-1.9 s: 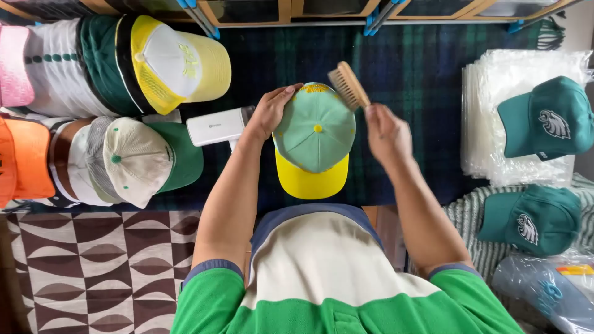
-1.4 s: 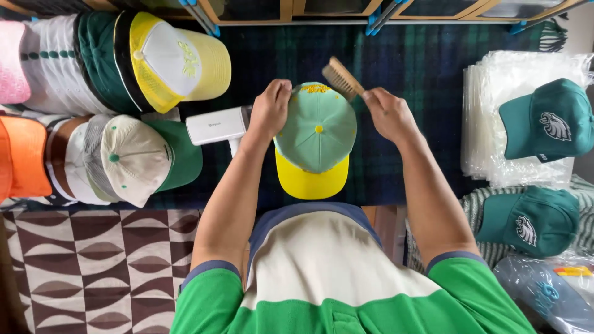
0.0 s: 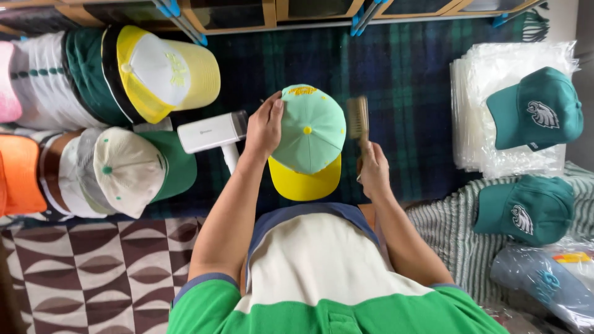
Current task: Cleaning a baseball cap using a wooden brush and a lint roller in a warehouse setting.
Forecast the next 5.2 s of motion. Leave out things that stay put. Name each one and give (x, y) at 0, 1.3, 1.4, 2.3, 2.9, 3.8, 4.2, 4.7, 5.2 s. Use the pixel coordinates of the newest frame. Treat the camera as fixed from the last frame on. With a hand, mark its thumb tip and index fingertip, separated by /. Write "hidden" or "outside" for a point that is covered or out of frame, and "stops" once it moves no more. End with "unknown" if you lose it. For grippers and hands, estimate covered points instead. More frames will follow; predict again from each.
wooden brush: (360, 125) (350, 151) (360, 142) (343, 110) (348, 146) (299, 193) (347, 180) (325, 183) (305, 134)
left hand: (279, 100)/(282, 93) (278, 102)/(279, 95) (277, 100)/(280, 92) (278, 102)/(281, 96) (261, 147)/(261, 138) (260, 167)/(279, 176) (278, 172)/(284, 173) (279, 172)/(284, 175) (302, 175)/(300, 157)
right hand: (367, 144)/(359, 146) (357, 166)/(349, 171) (368, 162)/(359, 165) (353, 119)/(352, 129) (358, 169)/(354, 163) (317, 198)/(317, 191) (364, 186)/(366, 182) (343, 188)/(345, 180) (317, 167)/(324, 162)

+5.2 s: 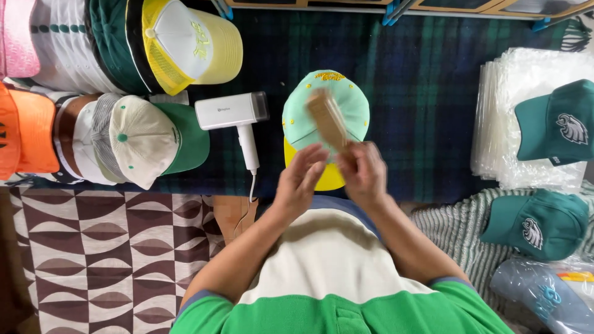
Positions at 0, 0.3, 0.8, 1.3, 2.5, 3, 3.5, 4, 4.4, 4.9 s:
wooden brush: (329, 122) (300, 91) (332, 80) (332, 82) (270, 138) (322, 123) (329, 142) (275, 144) (265, 125) (296, 156)
left hand: (322, 164)/(322, 145) (293, 116)/(296, 125) (318, 85)/(308, 88) (314, 91)/(308, 92) (265, 146)/(264, 161) (310, 148)/(302, 150) (317, 164)/(310, 163) (272, 159)/(276, 167) (260, 143)/(261, 152) (282, 169)/(284, 161)
right hand: (338, 157)/(346, 153) (341, 131)/(338, 122) (347, 128)/(347, 121) (362, 111)/(360, 105) (355, 87)/(349, 77) (354, 85)/(346, 78) (355, 85)/(349, 79) (357, 86)/(353, 80) (354, 88)/(352, 85) (313, 185)/(313, 172)

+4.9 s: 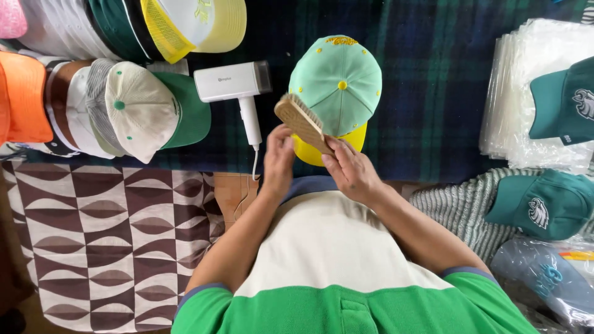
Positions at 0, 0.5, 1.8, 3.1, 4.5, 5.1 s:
mint green cap with yellow brim: (334, 97) (333, 100) (338, 92) (327, 126) (323, 112) (327, 112)
wooden brush: (304, 124) (326, 156) (401, 98) (401, 98) (400, 94) (371, 107)
left hand: (288, 139)/(290, 132) (295, 133)/(298, 134) (293, 69)/(296, 58) (289, 138)/(291, 129) (284, 134)/(282, 126) (301, 135)/(296, 126)
right hand: (321, 155)/(322, 141) (346, 165)/(351, 159) (389, 74)/(362, 70) (386, 116)/(374, 113) (398, 116)/(410, 109) (384, 131)/(386, 114)

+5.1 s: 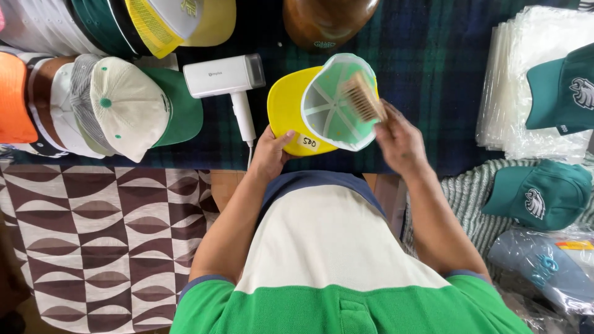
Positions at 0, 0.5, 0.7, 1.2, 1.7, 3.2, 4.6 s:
mint green cap with yellow brim: (321, 105) (332, 112) (329, 113) (330, 115) (333, 116) (333, 110) (335, 109)
wooden brush: (366, 99) (293, 128) (326, 88) (335, 81) (333, 75) (340, 85) (316, 120)
left hand: (295, 129)/(290, 120) (305, 140)/(299, 128) (304, 141)/(299, 129) (307, 142)/(301, 130) (310, 144)/(304, 131) (308, 138)/(301, 125) (306, 138)/(300, 125)
right hand: (380, 124)/(381, 106) (321, 137)/(317, 130) (332, 114)/(344, 114) (338, 106)/(352, 109) (337, 103)/(351, 97) (345, 110)/(358, 112) (335, 133)/(341, 135)

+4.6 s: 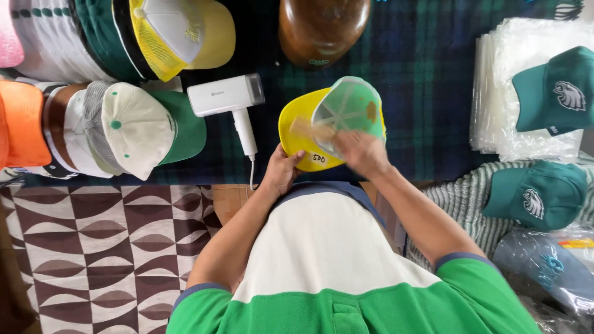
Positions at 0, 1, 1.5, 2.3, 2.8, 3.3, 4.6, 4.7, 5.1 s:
mint green cap with yellow brim: (331, 122) (332, 126) (341, 128) (334, 137) (316, 106) (314, 105) (317, 108) (319, 108) (327, 103)
wooden brush: (314, 133) (313, 112) (307, 114) (334, 118) (363, 118) (362, 122) (353, 135) (376, 121) (338, 118)
left hand: (306, 150)/(299, 138) (307, 153)/(300, 143) (314, 156)/(309, 145) (302, 147)/(299, 143) (297, 126)/(298, 135) (296, 125)/(299, 131) (306, 134)/(304, 134) (307, 139)/(304, 136) (310, 141)/(306, 137)
right hand: (333, 144)/(339, 145) (338, 129)/(339, 128) (327, 134)/(335, 131) (349, 136)/(355, 130) (368, 142)/(372, 143) (363, 143)/(370, 143) (360, 151)/(369, 152) (377, 142)/(384, 142) (355, 148)/(362, 126)

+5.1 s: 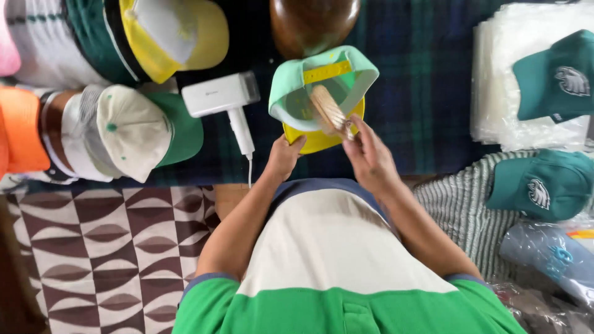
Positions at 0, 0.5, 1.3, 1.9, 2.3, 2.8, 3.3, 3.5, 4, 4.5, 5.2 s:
mint green cap with yellow brim: (321, 98) (325, 97) (330, 102) (317, 93) (314, 88) (310, 88) (335, 105) (321, 96) (323, 97) (332, 112) (331, 103)
wooden brush: (329, 111) (305, 117) (350, 102) (382, 93) (326, 140) (394, 100) (315, 114) (326, 103) (316, 116) (350, 99) (339, 95)
left hand: (306, 137)/(302, 133) (299, 136)/(296, 128) (298, 138)/(297, 132) (294, 129)/(291, 123) (292, 121)/(291, 117) (287, 124)/(285, 118) (307, 142)/(305, 136) (305, 136)/(304, 131) (300, 136)/(299, 131) (299, 139)/(298, 137) (297, 141)/(296, 138)
right hand: (348, 141)/(354, 118) (321, 141)/(319, 129) (358, 124)/(357, 108) (384, 121)/(393, 108) (346, 155)/(352, 150) (400, 126)/(409, 114) (328, 129)/(330, 115) (342, 123)/(340, 119) (326, 134)/(329, 131) (356, 118)/(358, 109) (351, 116)/(354, 109)

